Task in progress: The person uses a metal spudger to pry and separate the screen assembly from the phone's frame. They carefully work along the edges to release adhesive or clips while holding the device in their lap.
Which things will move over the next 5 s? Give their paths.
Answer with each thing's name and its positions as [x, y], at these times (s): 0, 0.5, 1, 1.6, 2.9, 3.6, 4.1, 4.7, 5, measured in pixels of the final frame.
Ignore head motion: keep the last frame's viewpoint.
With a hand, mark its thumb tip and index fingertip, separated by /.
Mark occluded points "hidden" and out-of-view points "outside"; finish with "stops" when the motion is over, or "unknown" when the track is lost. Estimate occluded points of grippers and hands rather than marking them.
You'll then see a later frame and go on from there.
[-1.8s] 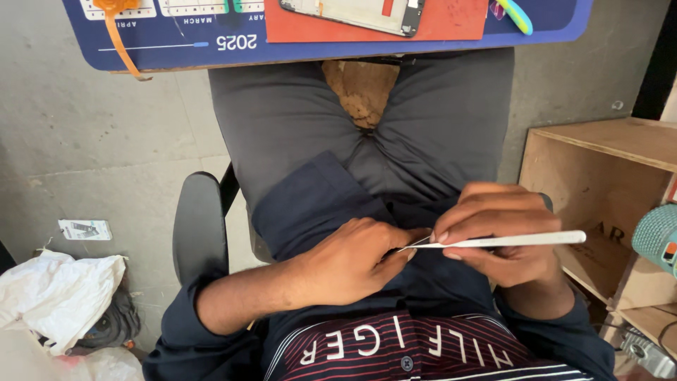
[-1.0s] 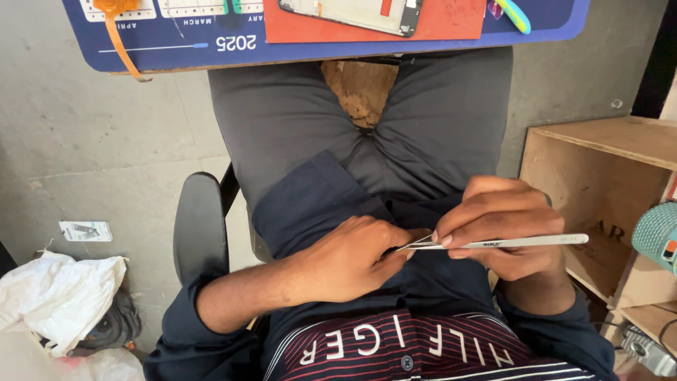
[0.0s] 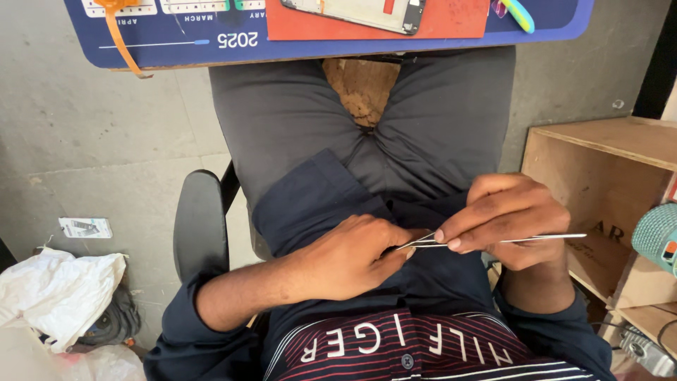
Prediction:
metal tweezers: [497, 240] [515, 247] [498, 239] [493, 247] [483, 256] [496, 239] [503, 222] [499, 220] [499, 212]
thin black phone screen assembly: [398, 249] [397, 241] [388, 232] [387, 234] [383, 233] stops
left hand: [407, 254]/[423, 246] [405, 245]/[413, 246] [396, 234]/[430, 180] [387, 240]/[425, 181] [388, 238]/[426, 178] [383, 242]/[423, 187] [380, 242]/[423, 192] [382, 243]/[425, 194] [386, 242]/[429, 195]
right hand: [462, 240]/[457, 244] [475, 235]/[480, 238] [464, 223]/[476, 219] [455, 232]/[462, 226] [446, 235]/[453, 232] [455, 226]/[457, 220] [463, 211]/[465, 207] [463, 209]/[463, 205] [464, 204]/[462, 203]

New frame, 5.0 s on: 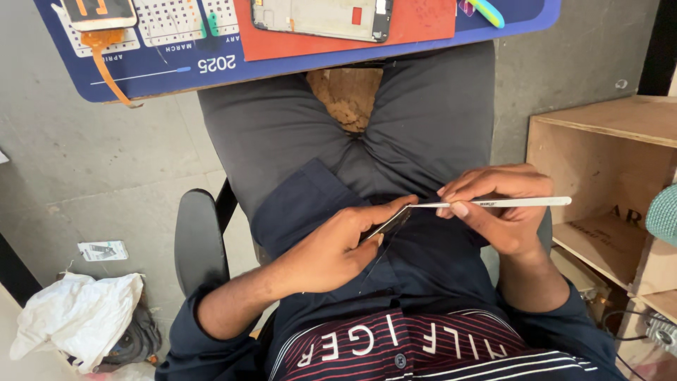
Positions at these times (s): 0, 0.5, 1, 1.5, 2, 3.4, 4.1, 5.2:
metal tweezers: [490, 203] [480, 203] [467, 184] [471, 183] [471, 193] [476, 202] [476, 201] [475, 213]
left hand: [379, 242]/[418, 192] [379, 238]/[418, 190] [376, 242]/[425, 195] [374, 244]/[424, 195] [380, 244]/[428, 199] [382, 248]/[427, 204] [382, 250]/[429, 210] [381, 254]/[426, 218]
right hand: [454, 199]/[452, 197] [447, 201]/[444, 198] [447, 188]/[440, 186] [454, 187]/[447, 185] [445, 197]/[442, 197] [446, 205]/[446, 205] [448, 205]/[445, 204] [447, 223]/[447, 214]

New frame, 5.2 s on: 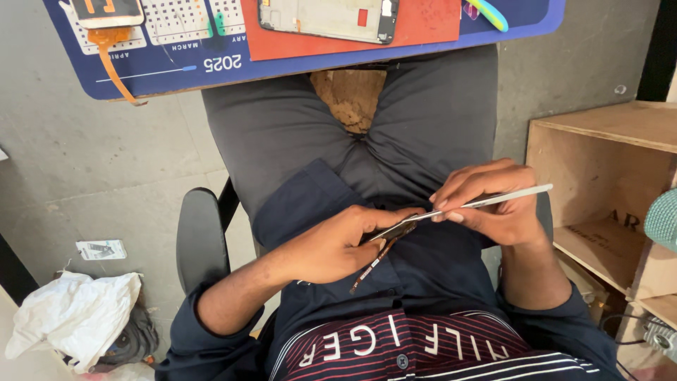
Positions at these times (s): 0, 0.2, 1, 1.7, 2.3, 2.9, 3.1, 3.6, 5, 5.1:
metal tweezers: [479, 202] [482, 203] [486, 208] [474, 218] [475, 216] [469, 210] [439, 225] [423, 227] [444, 209] [450, 205]
left hand: [380, 245]/[428, 208] [381, 246]/[427, 209] [380, 244]/[428, 209] [381, 245]/[427, 210] [382, 244]/[425, 210] [384, 246]/[415, 234] [384, 247]/[391, 252] [385, 249]/[392, 256] [384, 249]/[394, 255] [385, 250]/[399, 253]
right hand: [450, 213]/[449, 203] [449, 214]/[449, 205] [451, 219]/[450, 208] [446, 226]/[446, 216] [447, 222]/[446, 213] [431, 219]/[428, 205] [409, 230]/[410, 217] [420, 229]/[407, 213] [411, 215]/[419, 211] [419, 208]/[426, 207]

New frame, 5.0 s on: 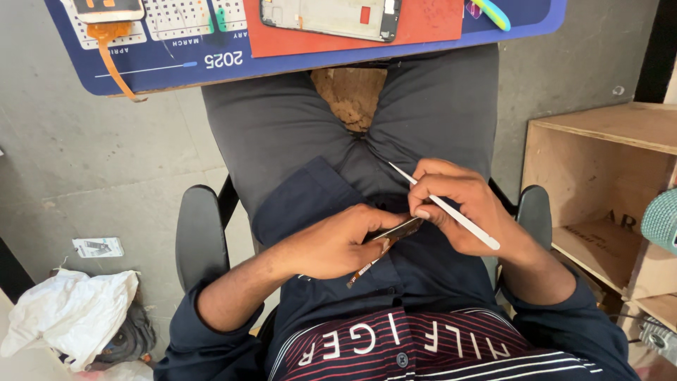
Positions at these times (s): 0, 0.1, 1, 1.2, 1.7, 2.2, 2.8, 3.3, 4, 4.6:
metal tweezers: [444, 206] [450, 202] [496, 217] [491, 221] [485, 210] [484, 209] [488, 205] [488, 212] stops
thin black phone screen assembly: [378, 237] [377, 237] [367, 251] stops
left hand: [384, 246]/[393, 252] [384, 246]/[398, 250] [389, 238]/[410, 232] [385, 239]/[405, 235] [386, 236]/[409, 233] [388, 237]/[403, 240] stops
right hand: [411, 211]/[418, 207] [419, 205]/[425, 204] [454, 225]/[449, 210] [450, 236]/[440, 216] [437, 219]/[438, 201] [431, 216]/[433, 207] [438, 209]/[438, 203] [433, 217]/[436, 208] stops

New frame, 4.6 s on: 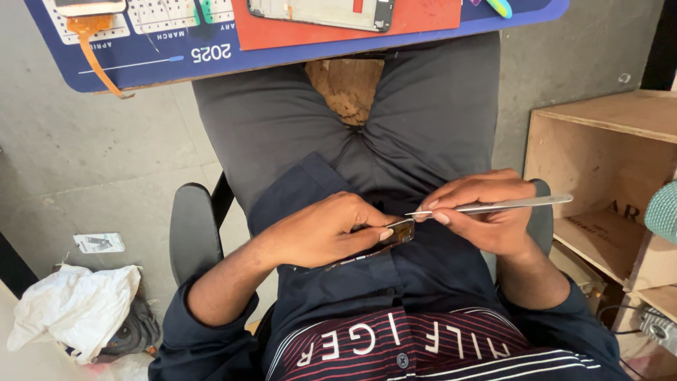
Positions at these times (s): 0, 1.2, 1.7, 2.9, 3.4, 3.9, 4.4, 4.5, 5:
metal tweezers: [489, 205] [489, 208] [488, 209] [490, 197] [488, 196] [480, 191] [479, 186] stops
thin black phone screen assembly: [365, 249] [365, 249] [365, 250] [370, 226] stops
left hand: [386, 234]/[400, 235] [387, 238]/[401, 238] [387, 237]/[401, 238] [382, 227]/[421, 182] [369, 239]/[416, 187] [370, 238]/[417, 185] [369, 241]/[423, 189] stops
right hand: [434, 210]/[434, 203] [435, 213]/[435, 206] [435, 215]/[435, 206] [445, 196]/[447, 184] [439, 192]/[443, 191] [435, 191]/[438, 189] [437, 190]/[440, 189] stops

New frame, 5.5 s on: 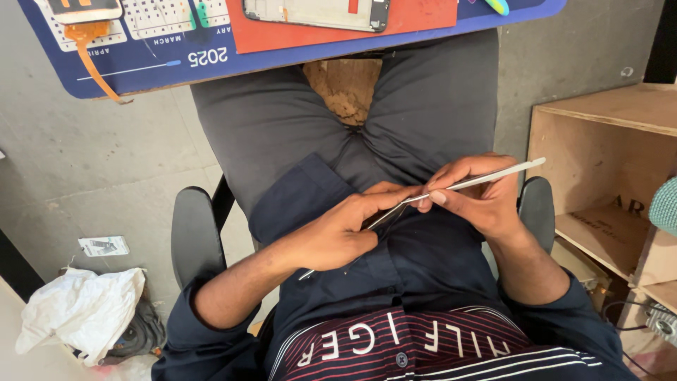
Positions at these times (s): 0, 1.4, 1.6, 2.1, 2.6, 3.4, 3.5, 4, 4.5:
metal tweezers: [474, 181] [480, 175] [476, 176] [477, 178] [480, 176] [459, 177] [442, 180] [432, 185] [428, 188]
thin black phone screen assembly: [366, 229] [366, 228] [366, 228] [365, 228] [364, 228] [349, 224] stops
left hand: [367, 242]/[427, 188] [367, 240]/[427, 188] [367, 240]/[428, 188] [366, 239]/[428, 191] [365, 238]/[426, 195] [359, 221]/[401, 158] [360, 223]/[400, 158] [360, 219]/[396, 154] [360, 218]/[396, 153]
right hand: [434, 192]/[435, 188] [441, 184]/[442, 182] [437, 185]/[438, 185] [437, 187]/[434, 184] [446, 186]/[441, 176] [437, 175]/[441, 162] [426, 181]/[430, 169] [415, 181]/[419, 175] [425, 185]/[415, 176]

